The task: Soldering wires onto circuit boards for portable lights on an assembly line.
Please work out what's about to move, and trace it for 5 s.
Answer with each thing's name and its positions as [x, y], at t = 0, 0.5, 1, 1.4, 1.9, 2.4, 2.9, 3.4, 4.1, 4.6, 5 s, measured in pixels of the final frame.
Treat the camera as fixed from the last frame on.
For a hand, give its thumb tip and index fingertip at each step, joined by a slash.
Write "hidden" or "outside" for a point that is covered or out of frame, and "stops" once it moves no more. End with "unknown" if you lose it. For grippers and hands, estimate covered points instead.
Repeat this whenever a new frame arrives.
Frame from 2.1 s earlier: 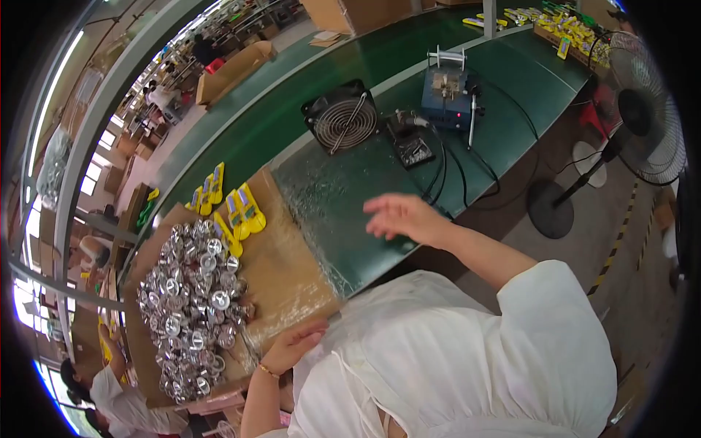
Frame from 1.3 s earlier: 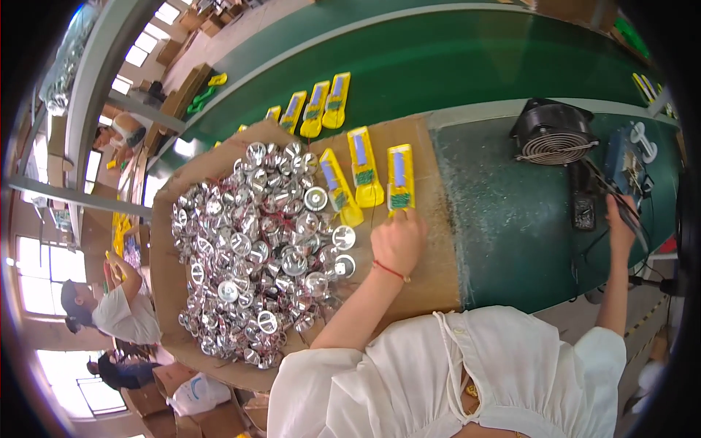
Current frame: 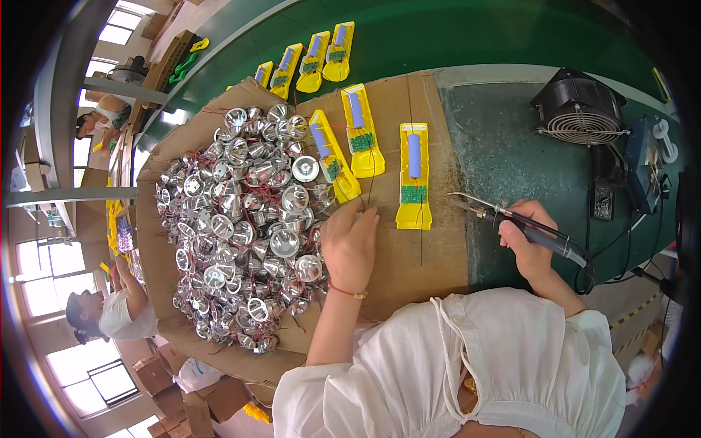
soldering iron: [529, 228] [524, 232] [520, 232] [502, 222] [491, 215] [509, 220] [517, 227] [504, 227] [514, 223] [549, 216] [561, 206]
yellow light housing with battery and circuit board: [414, 175] [414, 175] [414, 175] [414, 175] [414, 175] [414, 175] [414, 175] [414, 175] [414, 175] [424, 169] [475, 42]
yellow light housing with battery and circuit board: [338, 51] [338, 51] [338, 51] [338, 51] [338, 51] [338, 51] [338, 51] [338, 51] [338, 51] [338, 51] [401, 21]
silver reflector cup with wires: [362, 223] [372, 230] [383, 238] [386, 233] [389, 227] [392, 221] [390, 248] hidden hidden [427, 246] [464, 67]
left hand: [372, 217]/[370, 210] [363, 218]/[320, 192] [379, 215]/[381, 211] [405, 208]/[401, 213] [405, 206]/[401, 210] [406, 206]/[400, 209] [380, 209]/[372, 216] [411, 216]/[405, 215] [410, 215]/[406, 217] [416, 207]/[412, 210] [418, 44]/[395, 43]
right hand: [503, 222]/[509, 218] [496, 229]/[503, 223] [489, 230]/[495, 223] [474, 221]/[477, 214] [472, 217]/[475, 211] [493, 219]/[494, 212] [498, 223]/[501, 215] [482, 227]/[487, 218] [499, 223]/[501, 214] [534, 212]/[532, 207] [542, 206]/[541, 204]

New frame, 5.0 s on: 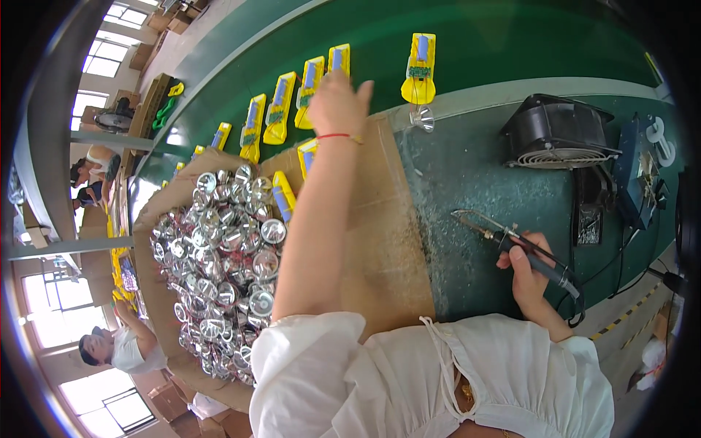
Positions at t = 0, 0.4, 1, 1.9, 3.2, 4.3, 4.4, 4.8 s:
soldering iron: [528, 256] [525, 247] [511, 273] [477, 299] [482, 296] [476, 292] [474, 290] [476, 282]
yellow light housing with battery and circuit board: [340, 66] [362, 168] [387, 239] stops
left hand: [370, 80]/[347, 82] [392, 213]/[381, 222] [327, 259]/[323, 257] [385, 274]/[383, 275] [383, 272]/[380, 274] [376, 270]/[370, 272] stops
right hand: [514, 246]/[514, 242] [515, 241]/[513, 234] [497, 265]/[496, 257] [448, 294]/[454, 285] [454, 288]/[459, 281] [448, 287]/[455, 278] [446, 285]/[452, 276] [450, 274]/[452, 270]

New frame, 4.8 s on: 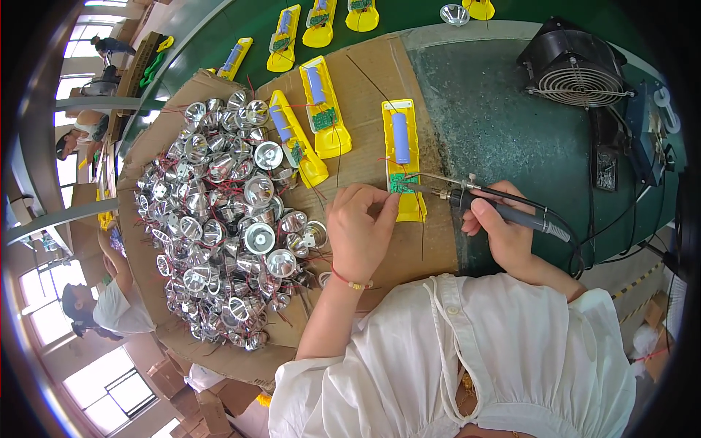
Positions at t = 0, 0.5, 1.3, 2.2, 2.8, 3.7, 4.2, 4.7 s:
soldering iron: [504, 211] [533, 215] [543, 200] [540, 212] [506, 232] [517, 227] [515, 233] [522, 233]
yellow light housing with battery and circuit board: [320, 20] [320, 20] [337, 1] [405, 168] stops
silver reflector cup with wires: [324, 279] hidden hidden hidden [391, 250] hidden hidden hidden
left hand: [394, 197]/[387, 203] [386, 201]/[378, 201] [365, 21]/[351, 29] [357, 281]/[360, 273] [394, 211]/[390, 211] [395, 210]/[390, 212] [403, 212]/[400, 208] [405, 211]/[400, 207]
right hand: [475, 200]/[476, 197] [505, 201]/[505, 195] [521, 189]/[524, 184] [522, 200]/[520, 193] [475, 224]/[480, 215] [489, 214]/[489, 207] [484, 223]/[488, 216] [493, 219]/[495, 212]

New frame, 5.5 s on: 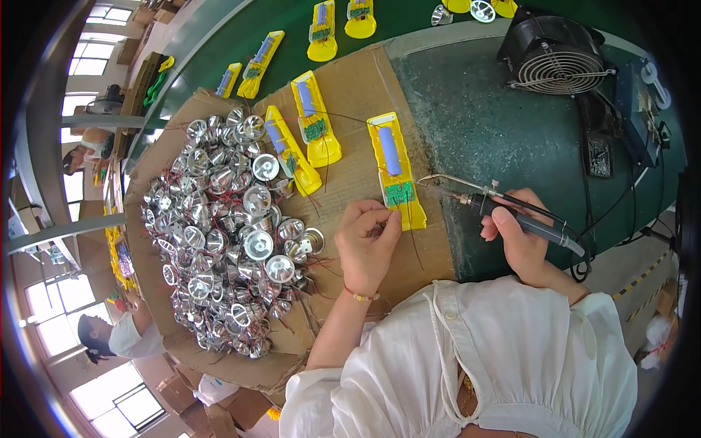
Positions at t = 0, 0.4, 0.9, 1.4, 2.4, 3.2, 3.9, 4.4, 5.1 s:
soldering iron: [524, 221] [539, 224] [543, 215] [540, 218] [539, 221] [507, 236] [498, 235] [516, 233] [518, 230]
yellow light housing with battery and circuit board: [395, 171] [396, 172] [411, 157] [445, 11] stops
left hand: [397, 213]/[393, 210] [398, 207]/[378, 211] [403, 191]/[375, 205] [394, 3]/outside [327, 263]/[331, 251] [389, 217]/[385, 222] [386, 215]/[384, 223] [386, 216]/[382, 225] [363, 226]/[350, 220]
right hand: [497, 209]/[498, 201] [513, 210]/[514, 204] [518, 202]/[518, 199] [514, 207]/[520, 204] [523, 210]/[523, 204] [472, 229]/[476, 220] [462, 228]/[467, 218] [482, 223]/[486, 216] [489, 221]/[492, 213]

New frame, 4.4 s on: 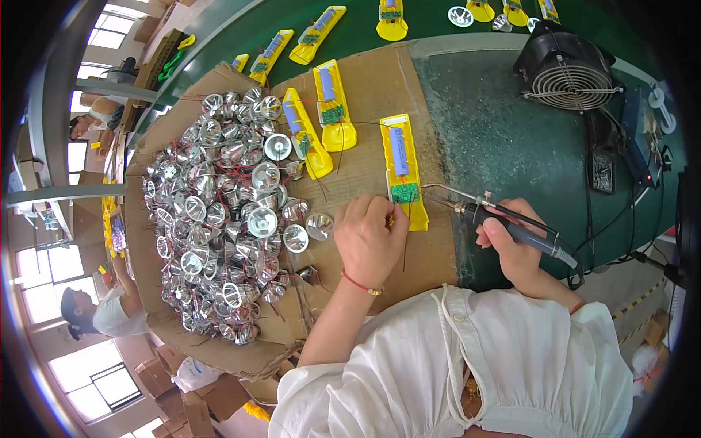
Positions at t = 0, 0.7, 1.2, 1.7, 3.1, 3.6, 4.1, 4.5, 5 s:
soldering iron: [519, 232] [521, 230] [512, 233] [501, 232] [503, 231] [513, 232] [520, 234] [522, 235] [507, 237]
silver reflector cup with wires: hidden hidden hidden hidden [391, 253] [391, 251] [392, 251] [377, 253] [405, 245]
left hand: [393, 207]/[389, 214] [369, 215]/[357, 206] [394, 214]/[389, 216] [395, 211]/[388, 216] [396, 210]/[391, 212] [395, 209]/[391, 212] [395, 207]/[390, 212] [395, 240]/[392, 234] [401, 212]/[397, 213]
right hand: [487, 219]/[491, 214] [494, 219]/[497, 212] [482, 224]/[486, 214] [469, 225]/[474, 215] [472, 223]/[476, 213] [481, 222]/[483, 210] [492, 222]/[496, 215] [495, 225]/[497, 213] [476, 229]/[480, 220]

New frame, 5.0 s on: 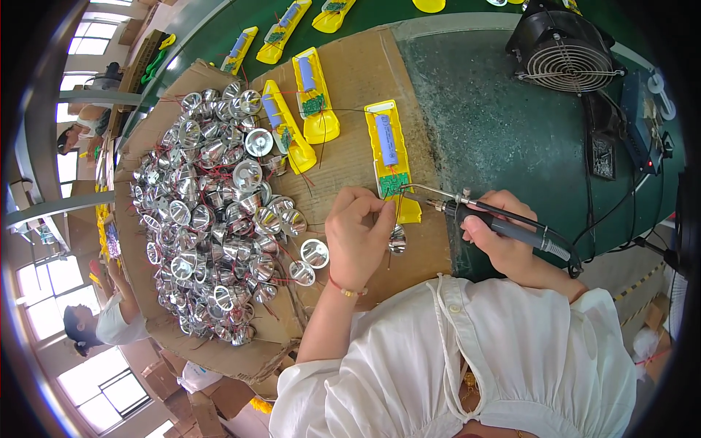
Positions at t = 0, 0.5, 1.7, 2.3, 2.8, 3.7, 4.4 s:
soldering iron: [504, 228] [512, 227] [545, 213] [540, 208] [547, 200] [509, 212] [516, 212]
yellow light housing with battery and circuit board: [391, 161] [391, 161] [396, 122] [377, 0] stops
yellow light housing with battery and circuit board: [429, 5] [429, 5] [429, 5] [430, 14] [398, 141] stops
silver reflector cup with wires: [396, 239] [396, 239] [412, 190] outside stops
left hand: [389, 204]/[385, 206] [387, 201]/[382, 205] [388, 152]/[385, 166] [423, 19]/[409, 27] [299, 224]/[292, 218] [396, 184]/[390, 183] [396, 183]/[391, 185]
right hand: [470, 219]/[474, 210] [477, 217]/[477, 206] [519, 197]/[522, 194] [514, 193]/[519, 188] [527, 186]/[526, 180] [473, 199]/[477, 189] [481, 197]/[487, 193]

